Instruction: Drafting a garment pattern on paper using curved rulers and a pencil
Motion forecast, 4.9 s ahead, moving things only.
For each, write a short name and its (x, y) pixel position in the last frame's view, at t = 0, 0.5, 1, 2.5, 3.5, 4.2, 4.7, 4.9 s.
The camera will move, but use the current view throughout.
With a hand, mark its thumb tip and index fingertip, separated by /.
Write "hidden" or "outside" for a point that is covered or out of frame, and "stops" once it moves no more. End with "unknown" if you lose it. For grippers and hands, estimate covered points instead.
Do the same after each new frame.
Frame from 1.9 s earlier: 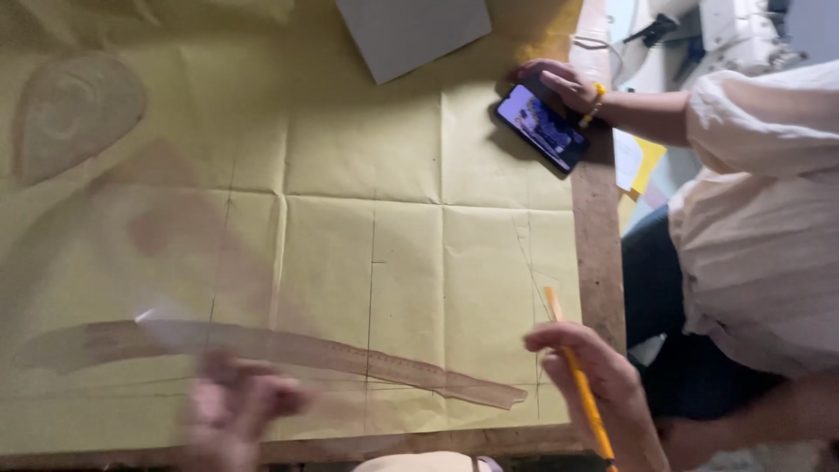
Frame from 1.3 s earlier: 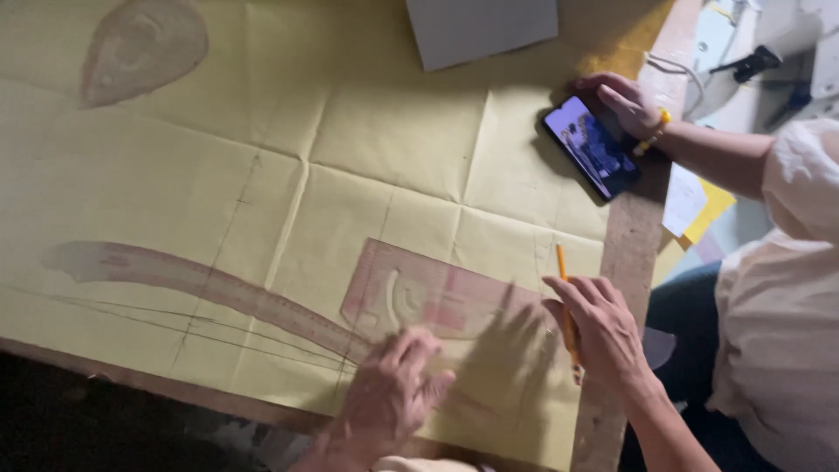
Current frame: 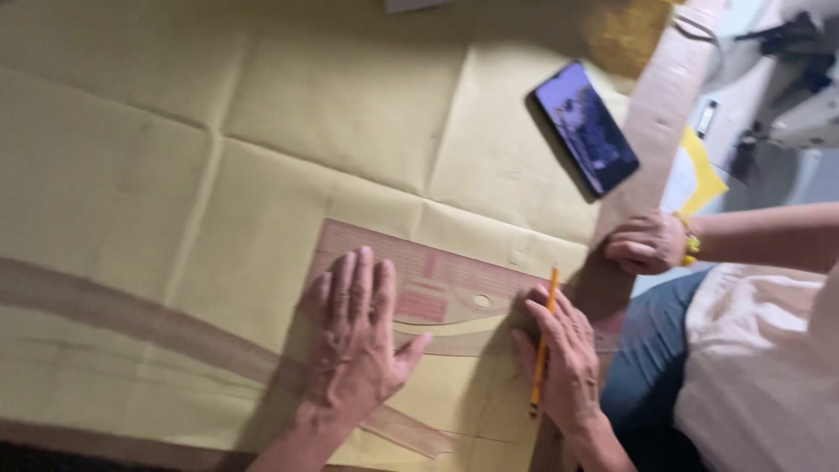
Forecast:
yellow pencil: (544, 342) (543, 337) (542, 341) (546, 335) (540, 338) (542, 333) (539, 336) (586, 330)
left hand: (429, 339)/(384, 259) (430, 333)/(384, 256) (430, 336)/(383, 257) (431, 333)/(382, 255) (428, 335)/(382, 255) (428, 331)/(383, 253) (427, 330)/(403, 253) (428, 330)/(402, 252)
right hand: (517, 332)/(530, 304) (521, 327)/(528, 299) (517, 331)/(529, 306) (525, 326)/(533, 299) (517, 327)/(528, 301) (520, 322)/(530, 298) (516, 324)/(527, 298) (565, 319)/(560, 283)

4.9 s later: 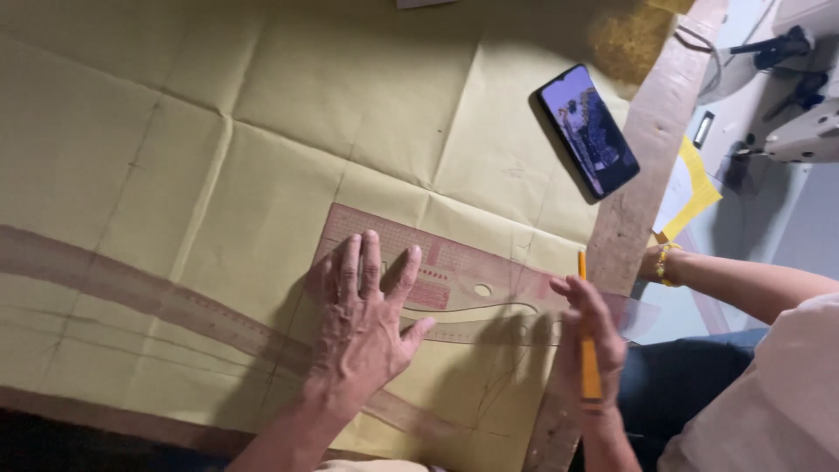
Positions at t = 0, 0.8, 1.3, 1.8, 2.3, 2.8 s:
yellow pencil: (587, 328) (429, 208) (583, 254) (700, 291) (439, 219) (528, 343)
wide pink grid ruler with cutouts: (456, 282) (462, 288) (468, 287) (462, 282) (468, 297) (457, 312)
left hand: (433, 324)/(413, 245) (432, 322)/(415, 243) (433, 324)/(419, 244) (434, 318)/(415, 243) (431, 326)/(413, 252) (417, 343)/(406, 264)
right hand: (568, 317)/(564, 281) (403, 206)/(399, 211) (545, 254)/(540, 255) (619, 255)/(603, 264) (405, 216)/(402, 211) (511, 339)/(499, 306)

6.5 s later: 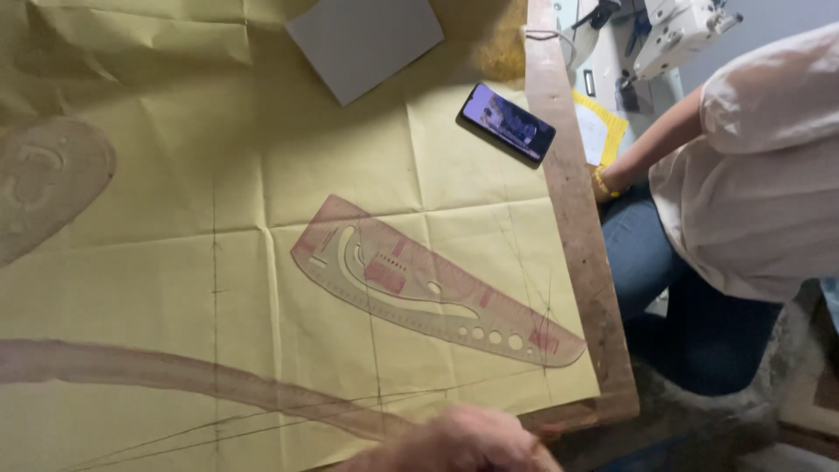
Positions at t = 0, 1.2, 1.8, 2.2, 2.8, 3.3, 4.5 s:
yellow pencil: hidden outside (440, 269) (440, 247) (530, 300) (541, 310) (477, 285)
purple measuring tape: hidden (358, 338) (338, 376) (347, 344) (358, 325) (361, 313) (365, 317)
left hand: outside (299, 153)/(313, 161) (384, 272)/(385, 283) (364, 268)/(367, 269) (347, 241)/(344, 253) stops
right hand: (536, 432)/(508, 411) outside (414, 285)/(414, 277) (417, 263)/(414, 278) (520, 280)/(495, 290) (548, 291)/(500, 296) (439, 254)/(438, 255)

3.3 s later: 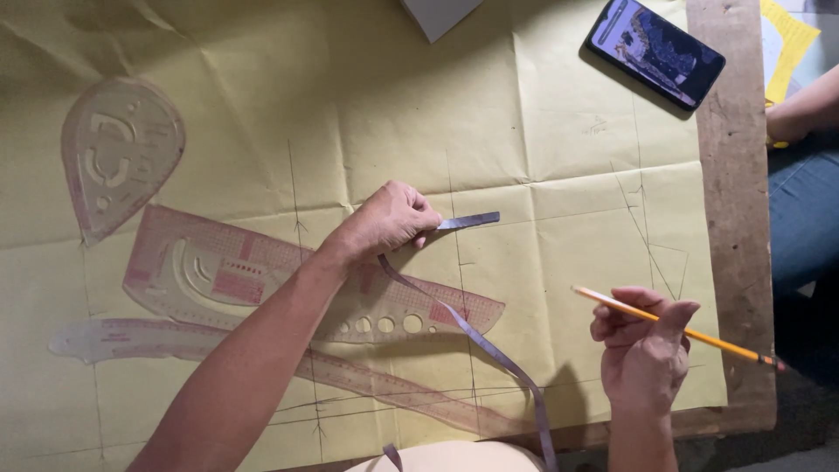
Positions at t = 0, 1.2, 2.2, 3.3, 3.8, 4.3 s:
yellow pencil: (679, 328) (596, 291) (649, 354) (642, 350) (523, 361) (495, 388)
purple measuring tape: (452, 315) (456, 315) (442, 375) (437, 405) (475, 410) (457, 392)
left hand: (434, 224)/(427, 240) (436, 230)/(431, 239) (408, 309)/(403, 330) (436, 366)/(430, 343) (476, 388)/(477, 371) (394, 347)/(382, 303)
right hand: (695, 308)/(618, 298) (547, 248)/(544, 247) (594, 305)/(587, 304) (590, 351)/(563, 366) (496, 390)/(485, 353) (491, 411)/(504, 428)

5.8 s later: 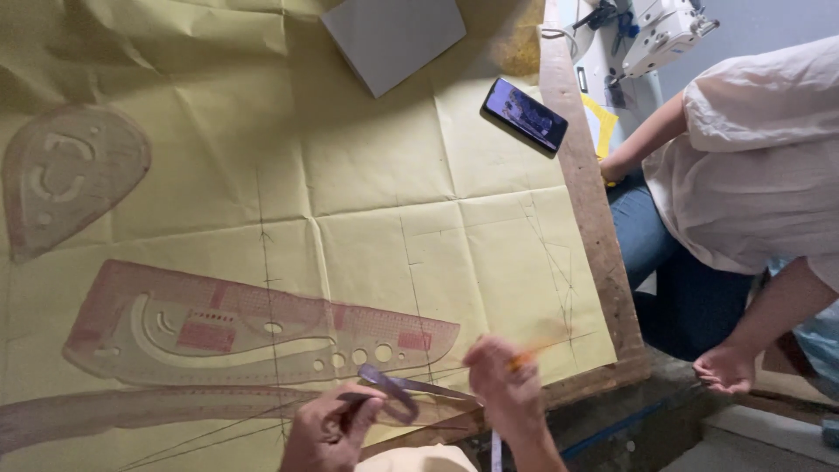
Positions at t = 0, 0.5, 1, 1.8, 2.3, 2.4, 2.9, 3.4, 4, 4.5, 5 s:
yellow pencil: (527, 357) (494, 260) (487, 263) (441, 388) (429, 399) (414, 405) (347, 367) (329, 393) (402, 338) (367, 386) (333, 313)
wide pink grid ruler with cutouts: (243, 330) (243, 330) (243, 330) (252, 343) (207, 340) (195, 341) (235, 334) (223, 344) stops
purple measuring tape: (393, 389) (385, 376) (380, 383) (359, 384) (353, 393) (357, 383) (298, 323) (284, 340) (295, 354) (296, 347) (299, 342)
left hand: (379, 407)/(382, 403) (357, 403)/(354, 404) (360, 407)/(356, 407) (317, 431)/(322, 437) (314, 415)/(314, 429) (327, 398)/(326, 416) (275, 313)/(250, 280) (270, 335)/(274, 311) (260, 326)/(270, 312) (270, 325)/(269, 323) (276, 332)/(282, 308)
right hand: (488, 345)/(471, 364) (468, 237)/(461, 245) (460, 236)/(458, 244) (418, 372)/(418, 336) (398, 385)/(393, 348) (384, 395)/(375, 354) (319, 352)/(307, 333) (298, 376)/(289, 355) (366, 311)/(357, 302) (333, 353)/(320, 324) (311, 343)/(313, 362)

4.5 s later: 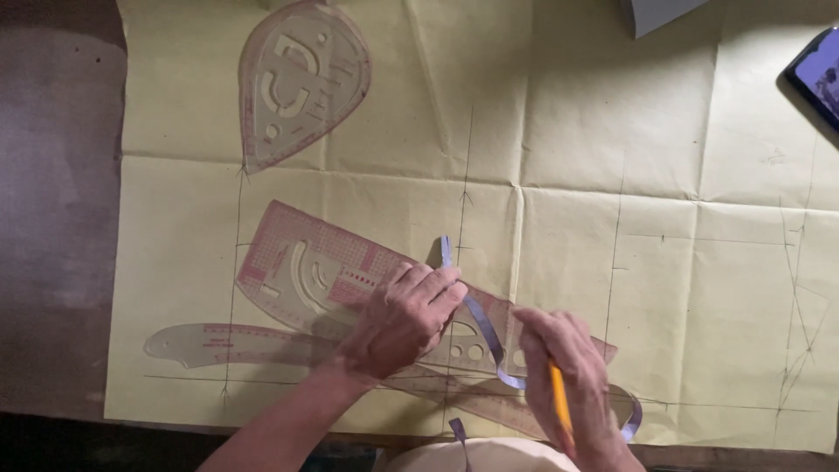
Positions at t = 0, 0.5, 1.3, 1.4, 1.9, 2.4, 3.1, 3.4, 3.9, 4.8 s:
yellow pencil: (561, 400) (515, 291) (517, 294) (524, 290) (542, 297) (556, 307) (619, 341) (626, 341) (625, 344) (623, 279)
purple measuring tape: (485, 328) (480, 317) (494, 349) (494, 346) (495, 352) (464, 329) (460, 330) (459, 329) (460, 331) (536, 324)
left hand: (462, 295)/(460, 291) (466, 304)/(478, 282) (456, 285)/(483, 273) (455, 289)/(480, 276) (473, 288)/(488, 274) (465, 285)/(476, 275) (460, 279)/(473, 269) (459, 278)/(472, 268) (458, 278)/(471, 266) (519, 375)/(533, 360)
right hand: (521, 344)/(515, 311) (483, 315)/(485, 337) (487, 316)/(488, 340) (492, 314)/(491, 338) (499, 318)/(493, 341) (524, 320)/(502, 334) (621, 317)/(568, 344) (620, 320)/(566, 329) (604, 317)/(550, 328) (567, 301)/(543, 306)

